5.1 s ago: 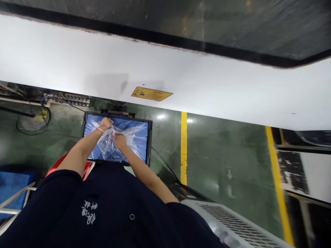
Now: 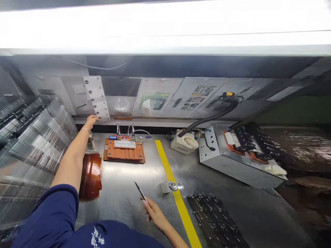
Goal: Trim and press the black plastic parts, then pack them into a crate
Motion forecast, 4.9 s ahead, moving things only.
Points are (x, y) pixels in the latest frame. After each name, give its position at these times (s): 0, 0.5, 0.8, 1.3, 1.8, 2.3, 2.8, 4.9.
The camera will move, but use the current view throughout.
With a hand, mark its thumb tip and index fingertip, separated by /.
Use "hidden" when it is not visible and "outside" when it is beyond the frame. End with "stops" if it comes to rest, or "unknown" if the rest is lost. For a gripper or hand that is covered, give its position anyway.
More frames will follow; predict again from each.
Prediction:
metal utility knife: (141, 194) (114, 128) (104, 132) (105, 133) (105, 134) (105, 135) (119, 132) (88, 207)
long white label strip: (97, 99) (98, 107) (97, 106) (99, 104) (101, 103) (103, 101) (100, 98) (100, 98)
single white label: (103, 118) (104, 138) (100, 140) (101, 141) (101, 142) (100, 142) (98, 141) (73, 233)
left hand: (100, 114)/(100, 114) (99, 133)/(100, 133) (96, 136)/(97, 138) (97, 137)/(99, 139) (96, 138)/(99, 139) (95, 138)/(99, 140) (91, 138)/(95, 139) (71, 234)/(71, 231)
right hand: (141, 200)/(140, 204) (117, 134)/(119, 136) (100, 135)/(108, 134) (99, 138)/(106, 137) (99, 139)/(107, 137) (99, 139)/(107, 137) (116, 137)/(122, 136) (124, 108)/(125, 108)

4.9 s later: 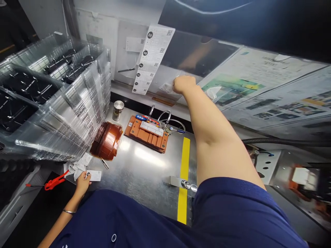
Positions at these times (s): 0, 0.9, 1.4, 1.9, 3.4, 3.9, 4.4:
single white label: (94, 176) (93, 180) (94, 181) (90, 180) outside outside outside
small clear plastic pouch: (174, 85) (180, 79) (135, 128) (91, 177) outside outside outside
left hand: (90, 174)/(90, 173) (89, 178)/(89, 177) (90, 178)/(90, 176) (90, 171)/(90, 171) outside outside outside
right hand: (176, 85)/(177, 85) (179, 82)/(182, 80) unknown

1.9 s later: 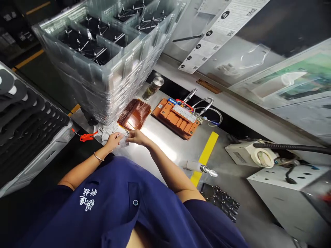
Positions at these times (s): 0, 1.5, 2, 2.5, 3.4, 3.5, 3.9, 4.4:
single white label: (123, 141) outside outside outside outside outside outside outside
small clear plastic pouch: (125, 139) outside outside outside outside outside outside outside
left hand: (124, 134)/(123, 135) outside outside outside outside outside outside outside
right hand: (124, 141)/(129, 139) outside outside outside outside outside outside outside

